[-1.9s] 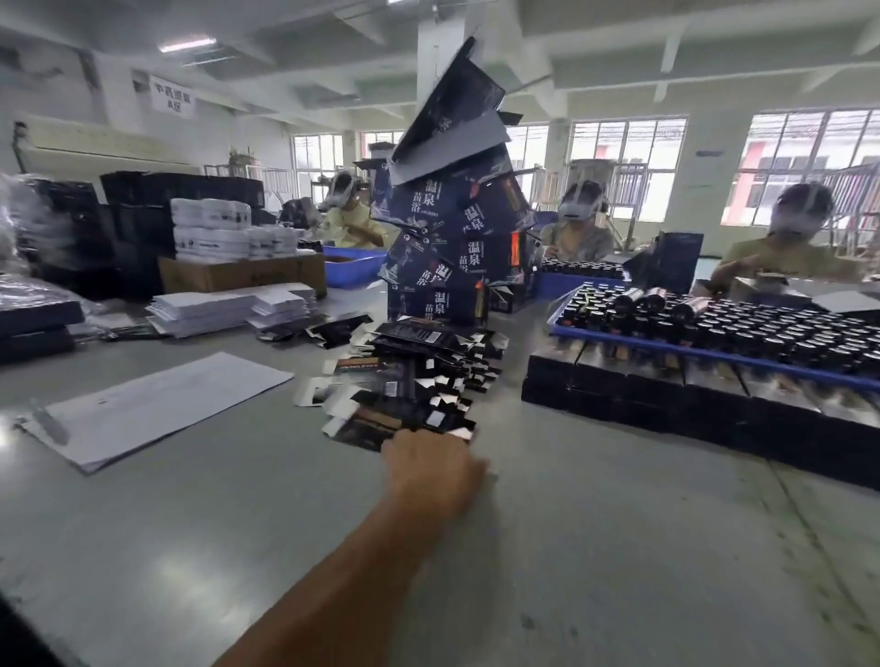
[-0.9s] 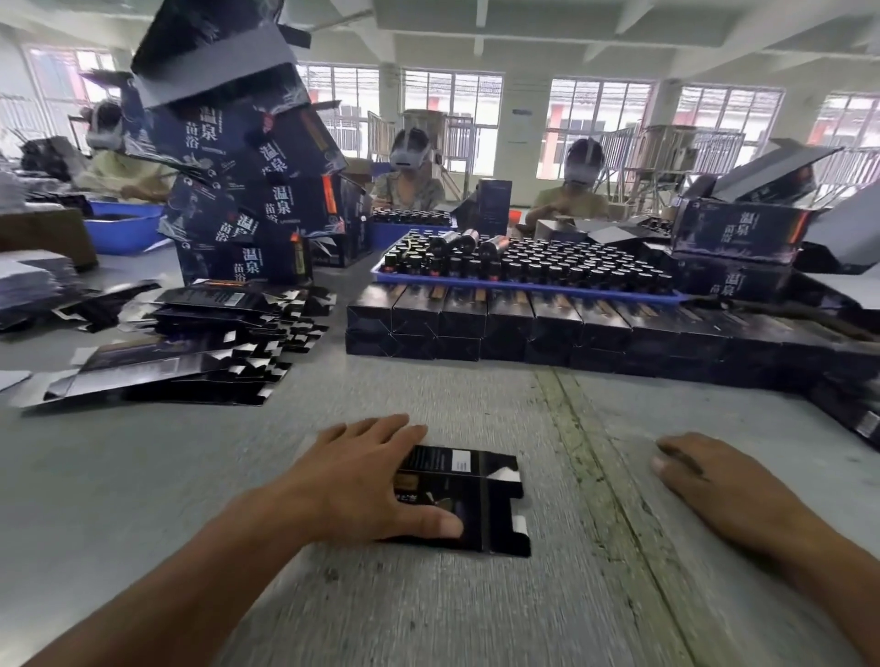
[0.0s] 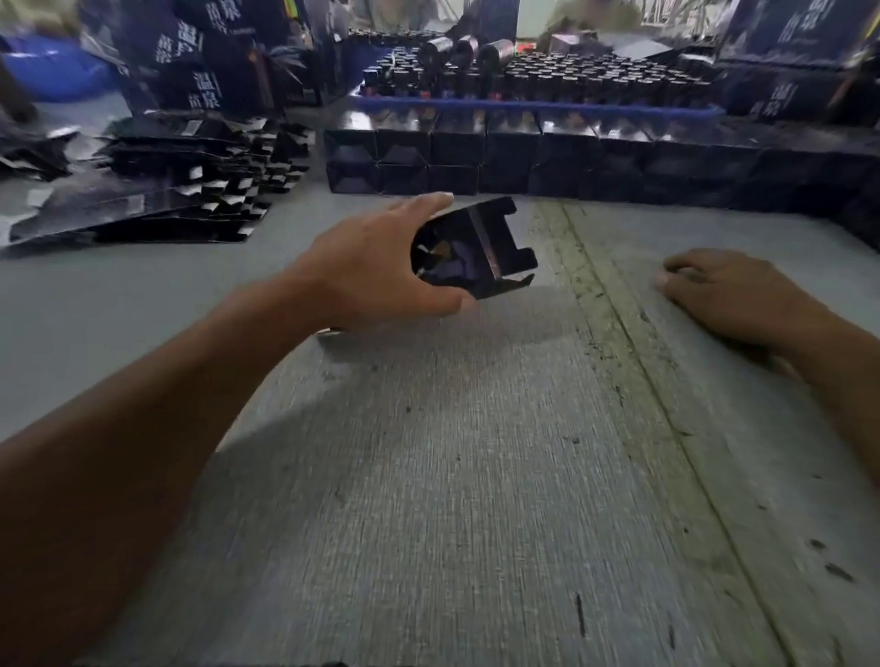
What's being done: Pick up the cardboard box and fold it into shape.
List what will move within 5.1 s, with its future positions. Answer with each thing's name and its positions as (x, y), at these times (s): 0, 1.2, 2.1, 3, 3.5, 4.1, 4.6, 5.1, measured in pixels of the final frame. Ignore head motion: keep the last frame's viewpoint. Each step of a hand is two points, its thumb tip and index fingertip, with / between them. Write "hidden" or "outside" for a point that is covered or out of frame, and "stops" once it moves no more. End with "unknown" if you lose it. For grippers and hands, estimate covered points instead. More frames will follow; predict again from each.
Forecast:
small black printed cardboard box: (437, 261) (486, 228) (504, 210) (490, 204) (488, 209) (488, 193) (507, 215) (513, 222)
left hand: (473, 303)/(451, 193) (501, 285)/(511, 159) (489, 277)/(531, 186) (476, 276)/(527, 181) (478, 269)/(528, 193) (493, 266)/(520, 183) (519, 277)/(519, 132) (533, 278)/(529, 141)
right hand: (652, 274)/(659, 269) (558, 227)/(546, 209) (570, 201)/(578, 120) (559, 202)/(534, 152) (533, 234)/(538, 183) (565, 186)/(551, 129) (549, 207)/(547, 190) (550, 212)/(550, 200)

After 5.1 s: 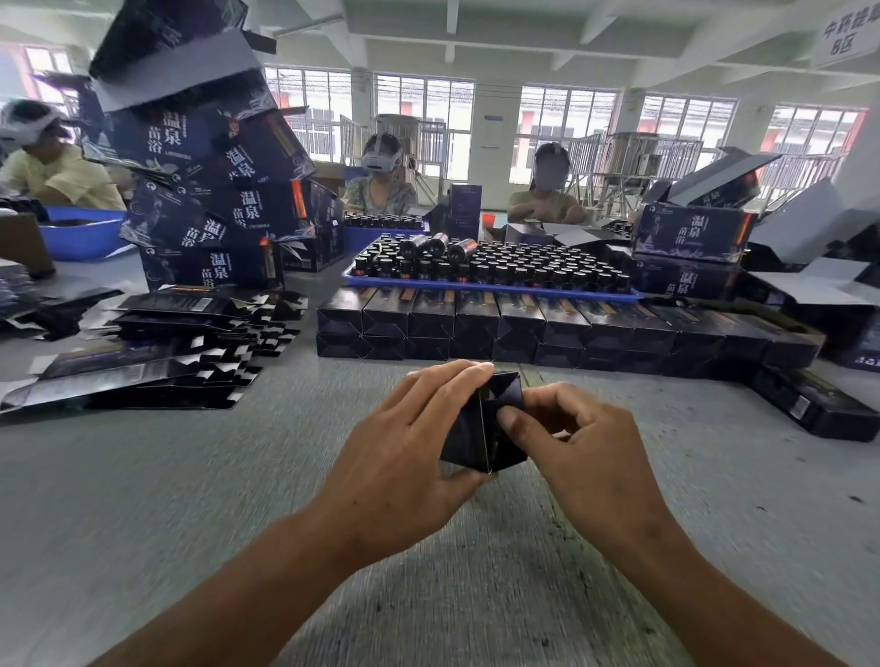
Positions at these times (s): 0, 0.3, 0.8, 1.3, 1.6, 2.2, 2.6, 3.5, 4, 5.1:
small black printed cardboard box: (474, 421) (470, 415) (474, 373) (463, 397) (482, 428) (478, 432) (472, 437) (478, 442) stops
left hand: (493, 472)/(484, 362) (488, 468)/(479, 356) (443, 411)/(422, 327) (450, 395)/(441, 353) (468, 433)/(461, 390) (450, 392)/(457, 344) (442, 390)/(458, 356) (451, 396)/(465, 365) (461, 397)/(447, 355) (448, 390)/(468, 370)
right hand: (504, 412)/(504, 401) (503, 410)/(503, 399) (514, 430)/(518, 378) (488, 432)/(497, 394) (512, 415)/(518, 364) (500, 411)/(525, 350) (527, 391)/(511, 349) (540, 380)/(522, 357) (547, 377)/(530, 361) (528, 403)/(519, 366)

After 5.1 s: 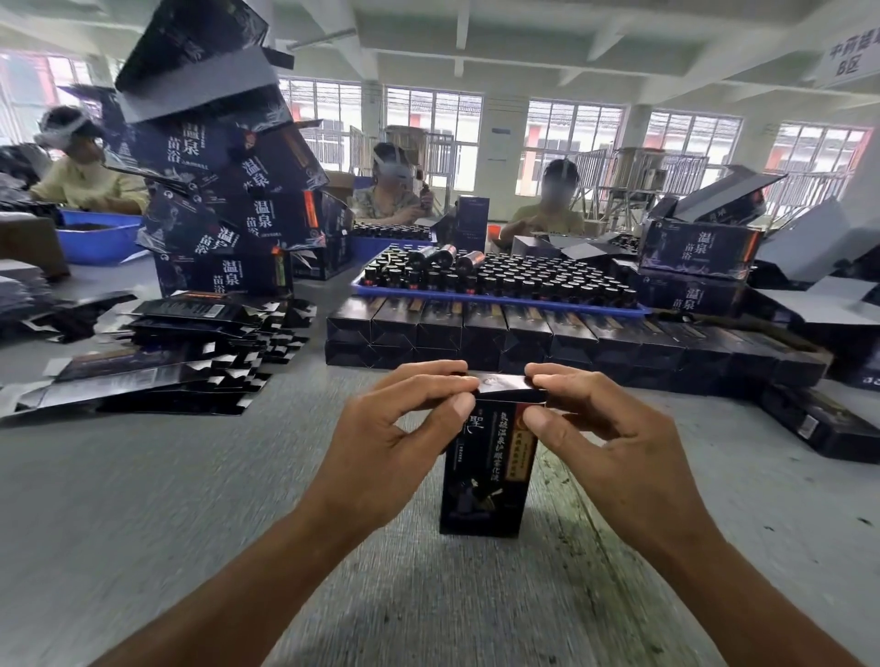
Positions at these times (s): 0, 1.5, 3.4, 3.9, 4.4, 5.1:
small black printed cardboard box: (490, 457) (493, 453) hidden (819, 364) stops
small black printed cardboard box: (110, 377) (110, 377) (110, 377) (110, 377) (110, 377) (242, 412)
right hand: (538, 417)/(530, 380) (540, 399)/(531, 388) unknown

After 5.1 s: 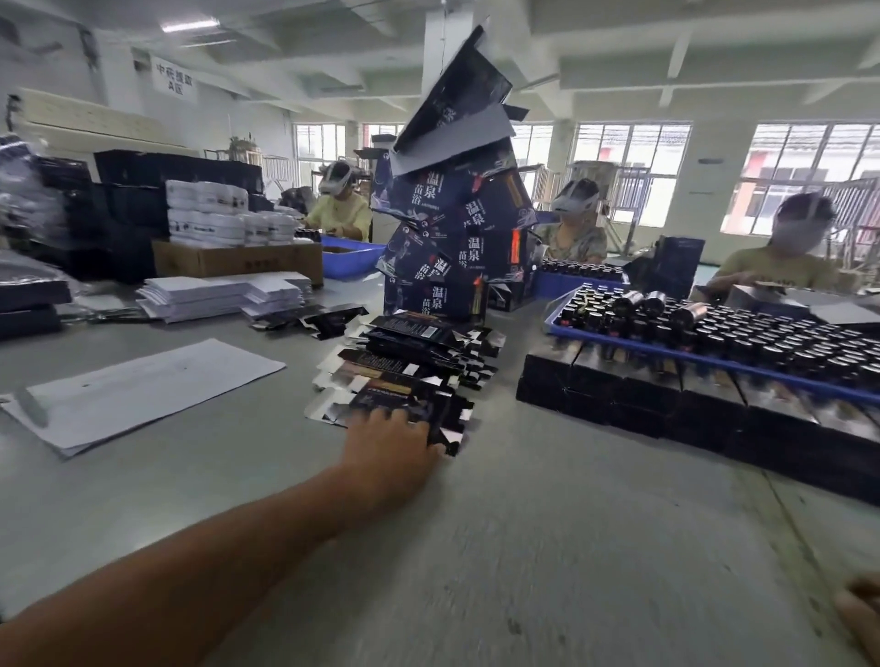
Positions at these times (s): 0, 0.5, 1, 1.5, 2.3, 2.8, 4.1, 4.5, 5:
small black printed cardboard box: (443, 429) (547, 489) (585, 498) (618, 506) (712, 517) (735, 532) (732, 525) (725, 518) (736, 527)

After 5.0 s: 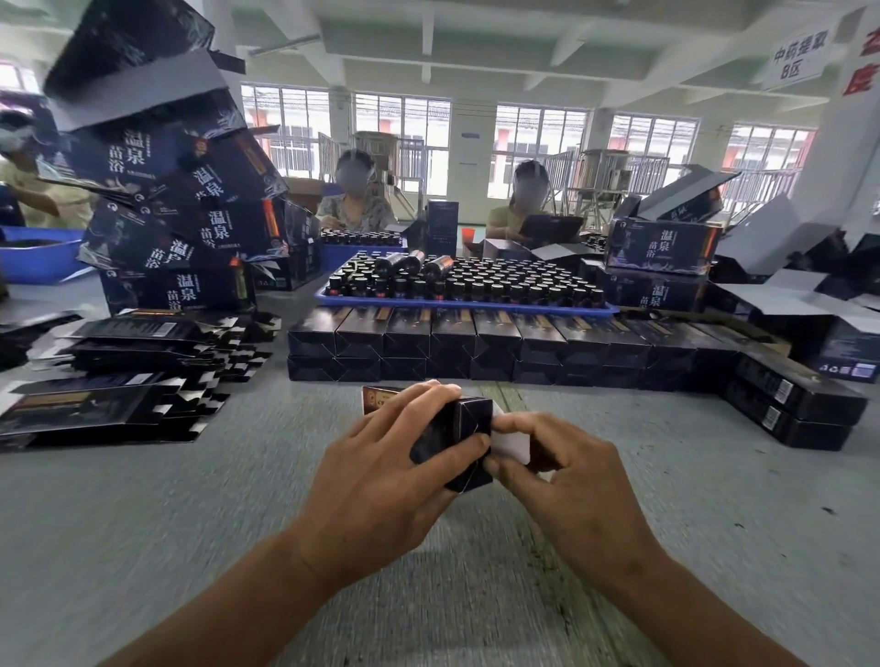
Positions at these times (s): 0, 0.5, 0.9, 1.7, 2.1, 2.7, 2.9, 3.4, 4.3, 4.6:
small black printed cardboard box: (440, 439) (441, 435) (458, 442) (438, 426) (450, 428) (470, 452) (468, 453) (465, 458) stops
left hand: (460, 480)/(472, 426) (466, 474)/(463, 388) (480, 482)/(468, 386) (461, 490)/(496, 396) (429, 395)/(431, 357) (468, 430)/(441, 365) (463, 431)/(452, 377) (433, 398)/(454, 392) (439, 387)/(452, 401) (440, 396)/(440, 360)
right hand: (487, 461)/(485, 420) (489, 442)/(495, 403) (490, 448)/(489, 433) (481, 448)/(516, 376) (467, 501)/(476, 449) (512, 428)/(523, 384) (515, 429)/(521, 371) (521, 419)/(496, 384) (523, 417)/(510, 371) (526, 412)/(510, 376)

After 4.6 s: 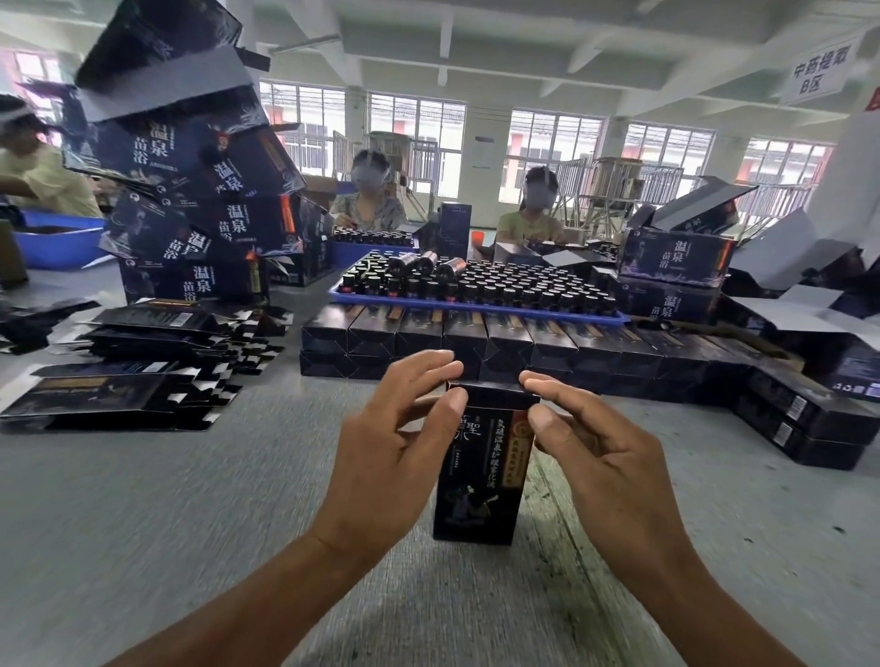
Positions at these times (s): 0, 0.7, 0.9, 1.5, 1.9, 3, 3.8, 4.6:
small black printed cardboard box: (483, 465) (491, 460) (501, 459) (618, 390) (739, 425) hidden hidden (724, 421)
small black printed cardboard box: (96, 393) (96, 393) (96, 393) (96, 393) (96, 393) (96, 393) hidden (340, 438)
left hand: (458, 396)/(459, 361) (466, 429)/(467, 392) (469, 424)/(468, 392) (448, 454)/(424, 402) (445, 489)/(463, 475) unknown
right hand: (542, 416)/(527, 380) (536, 412)/(519, 395) (534, 412)/(523, 390) (593, 437)/(615, 400) (726, 447)/(723, 440) unknown

